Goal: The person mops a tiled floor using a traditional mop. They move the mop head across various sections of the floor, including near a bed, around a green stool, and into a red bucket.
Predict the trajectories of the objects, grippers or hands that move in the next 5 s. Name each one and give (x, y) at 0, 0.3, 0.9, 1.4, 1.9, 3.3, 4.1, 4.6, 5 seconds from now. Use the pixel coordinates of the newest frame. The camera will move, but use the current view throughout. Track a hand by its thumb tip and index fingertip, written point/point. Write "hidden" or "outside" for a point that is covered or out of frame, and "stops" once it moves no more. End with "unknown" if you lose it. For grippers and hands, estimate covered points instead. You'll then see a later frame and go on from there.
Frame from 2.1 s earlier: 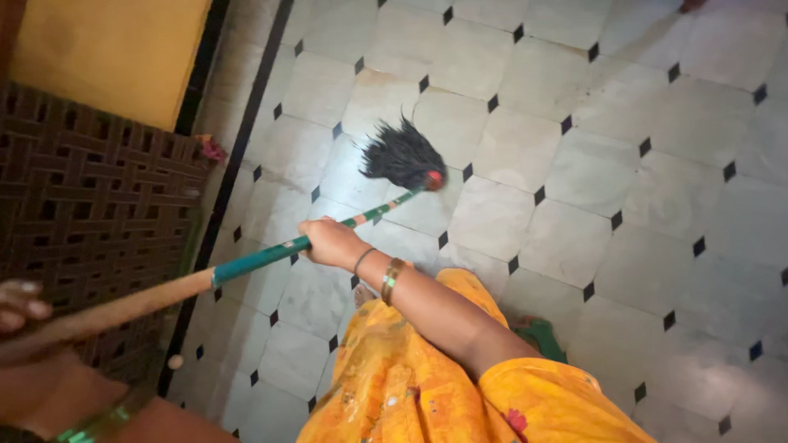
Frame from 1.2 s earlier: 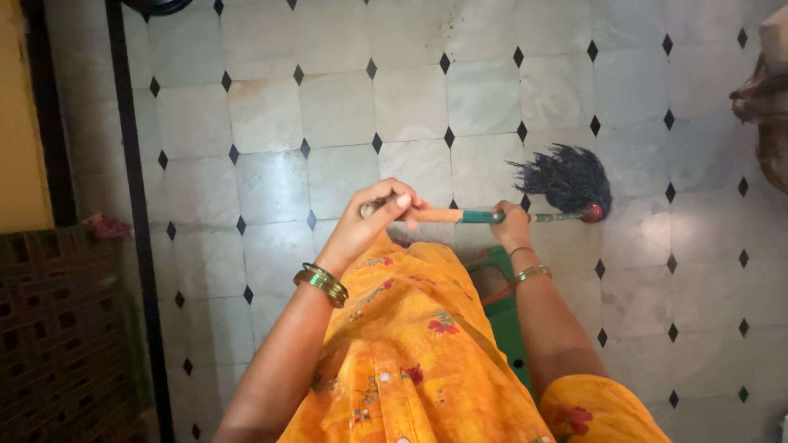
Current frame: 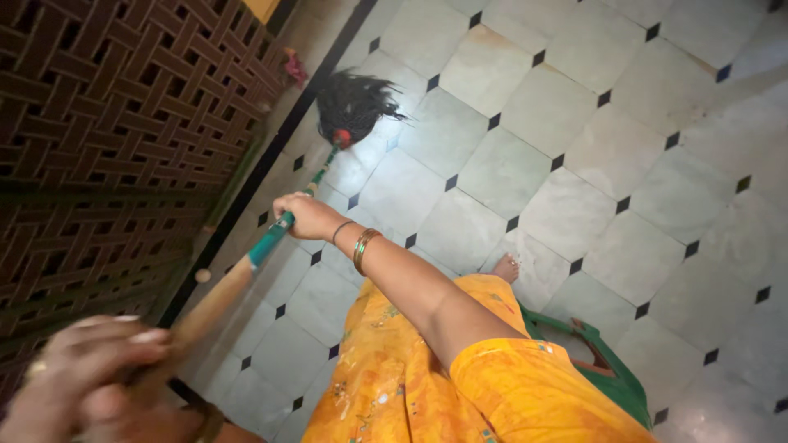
black string mop with green and wooden handle: (310, 188) (342, 201) (662, 229) (773, 359) (760, 235) (378, 84) outside outside outside
left hand: (124, 384)/(141, 341) (8, 388)/(41, 350) (548, 85)/(550, 99) outside (739, 169)/(753, 175) (83, 190)/(101, 155) outside outside outside
right hand: (285, 226)/(281, 219) (293, 241)/(298, 231) (564, 217)/(574, 216) (679, 324)/(697, 324) (655, 217)/(660, 216) (319, 140)/(325, 126) (719, 145)/(739, 139) (785, 274)/outside (784, 246)/outside

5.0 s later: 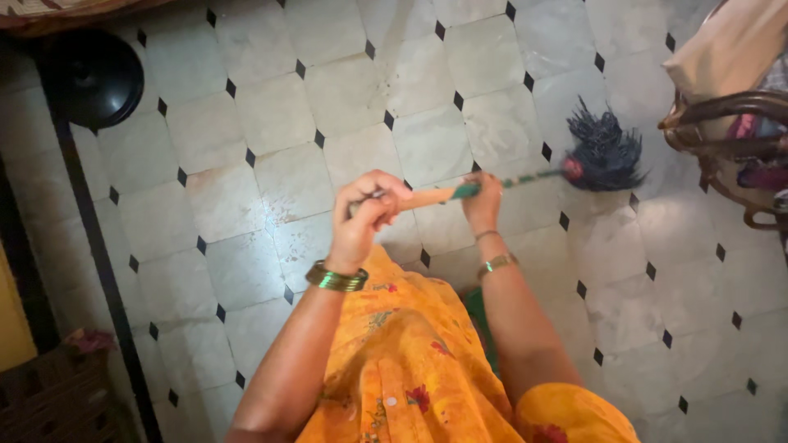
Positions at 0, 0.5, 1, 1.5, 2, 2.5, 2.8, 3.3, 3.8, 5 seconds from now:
black string mop with green and wooden handle: (505, 183) (334, 180) (294, 199) (430, 141) (648, 97) (679, 161) (672, 107) outside outside outside
left hand: (385, 197)/(403, 197) (114, 307)/(144, 305) outside/(35, 307) (236, 188)/(248, 174) (567, 57)/(592, 55) (643, 61)/(667, 65) outside outside outside outside
right hand: (463, 183)/(469, 181) (300, 200)/(297, 195) (260, 218)/(267, 215) (383, 168)/(386, 167) (557, 115)/(571, 123) (595, 161)/(602, 168) (579, 113)/(587, 124) outside/(514, 3) outside outside

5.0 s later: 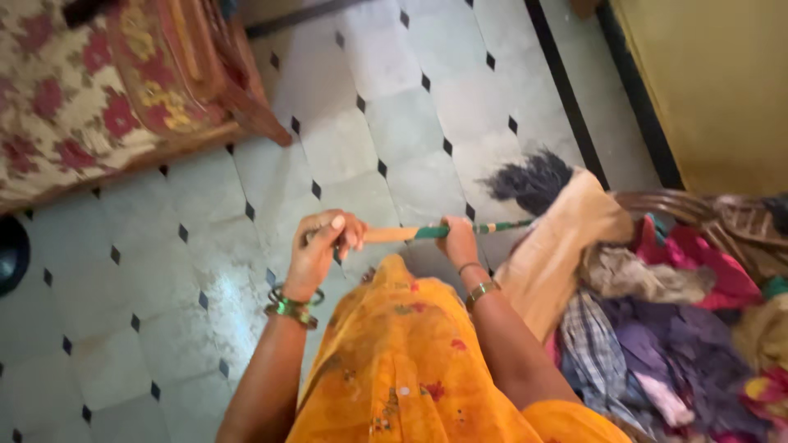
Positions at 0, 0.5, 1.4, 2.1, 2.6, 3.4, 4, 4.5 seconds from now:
black string mop with green and wooden handle: (478, 229) (383, 131) (347, 51) (625, 90) outside outside outside (591, 81)
left hand: (336, 215)/(350, 238) (217, 188)/(220, 214) (23, 39)/(74, 57) (552, 32)/(559, 42) outside outside outside (514, 10)/(531, 5)
right hand: (433, 225)/(443, 232) (350, 152)/(360, 158) (290, 100)/(293, 95) (557, 121)/(571, 127) (472, 35)/(484, 47) (296, 68)/(312, 63) (466, 60)/(476, 64) (538, 112)/(546, 123)

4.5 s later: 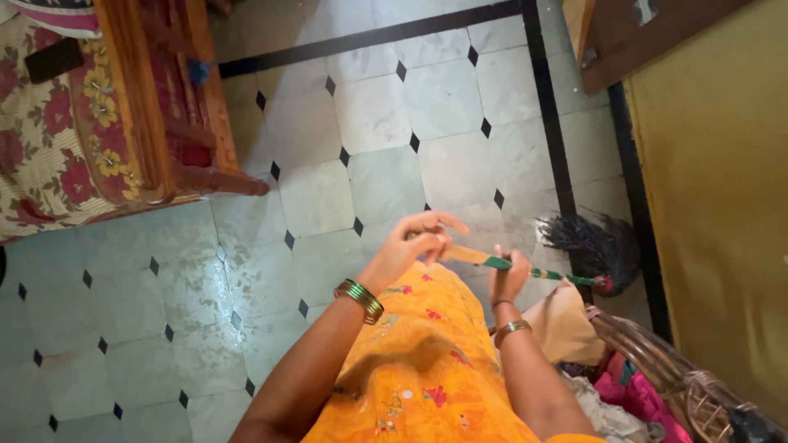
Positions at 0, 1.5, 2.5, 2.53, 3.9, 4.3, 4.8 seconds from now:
black string mop with green and wooden handle: (533, 271) (384, 121) (548, 264) (544, 261) (201, 369) (259, 360) (476, 339)
left hand: (438, 238)/(457, 234) (140, 177)/(163, 156) (463, 183)/(474, 196) (452, 184)/(464, 197) outside outside (312, 388)/(334, 376)
right hand: (496, 248)/(502, 262) (336, 153)/(342, 149) (502, 230)/(506, 242) (496, 227)/(501, 239) (216, 344)/(212, 342) (228, 356)/(229, 353) (436, 308)/(438, 305)

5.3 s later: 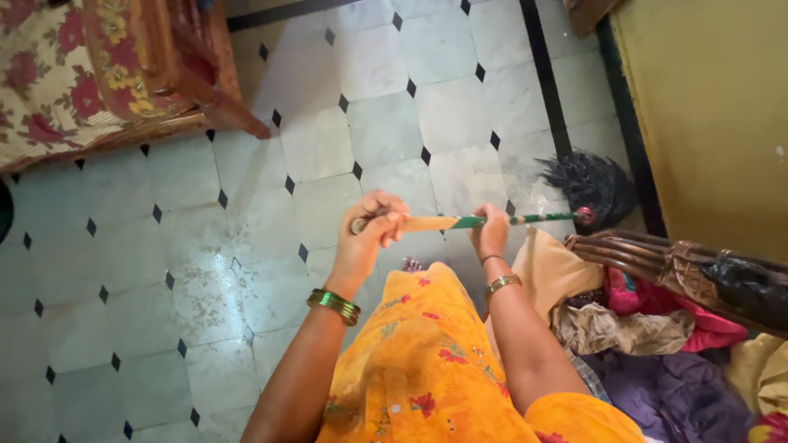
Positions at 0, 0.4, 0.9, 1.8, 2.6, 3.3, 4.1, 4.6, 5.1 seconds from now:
black string mop with green and wooden handle: (512, 220) (385, 266) outside (386, 421) outside outside outside outside outside
left hand: (394, 215)/(402, 212) (204, 388)/(220, 389) outside outside outside outside outside outside outside
right hand: (476, 215)/(477, 214) (367, 257)/(364, 253) (208, 417)/(210, 415) (383, 351)/(378, 344) outside outside outside outside outside

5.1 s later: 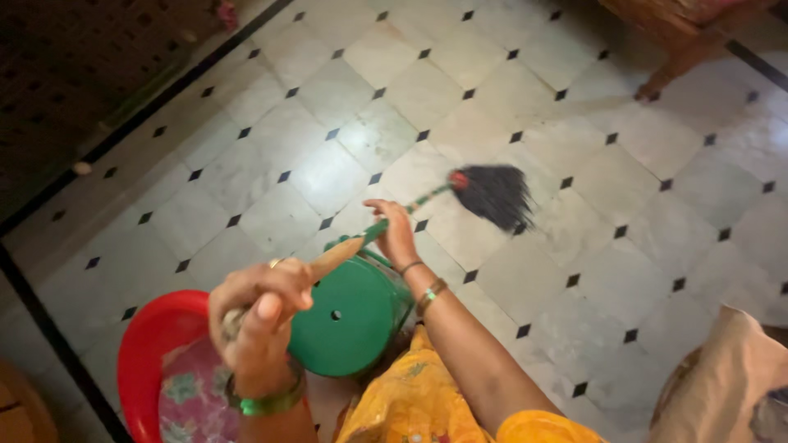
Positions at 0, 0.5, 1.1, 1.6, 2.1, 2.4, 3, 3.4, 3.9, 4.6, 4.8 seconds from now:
black string mop with green and wooden handle: (409, 209) (306, 216) (458, 260) (609, 320) (539, 284) (406, 228) (370, 235) (513, 247) (595, 268) (603, 276) (607, 274)
left hand: (267, 303)/(300, 308) (147, 316)/(176, 301) (222, 209)/(249, 208) (557, 223)/(564, 235) (435, 317)/(443, 341) (396, 382)/(395, 382) (33, 263)/(119, 257) (309, 141)/(339, 167) (500, 170)/(512, 196) (511, 168)/(521, 192) (564, 165)/(568, 190)
right hand: (379, 220)/(367, 205) (279, 245)/(289, 241) (398, 257)/(400, 250) (542, 289)/(551, 289) (464, 262)/(477, 273) (354, 239)/(364, 241) (306, 254)/(313, 246) (441, 259)/(451, 254) (514, 264)/(522, 266) (521, 264)/(527, 264) (535, 264)/(542, 263)

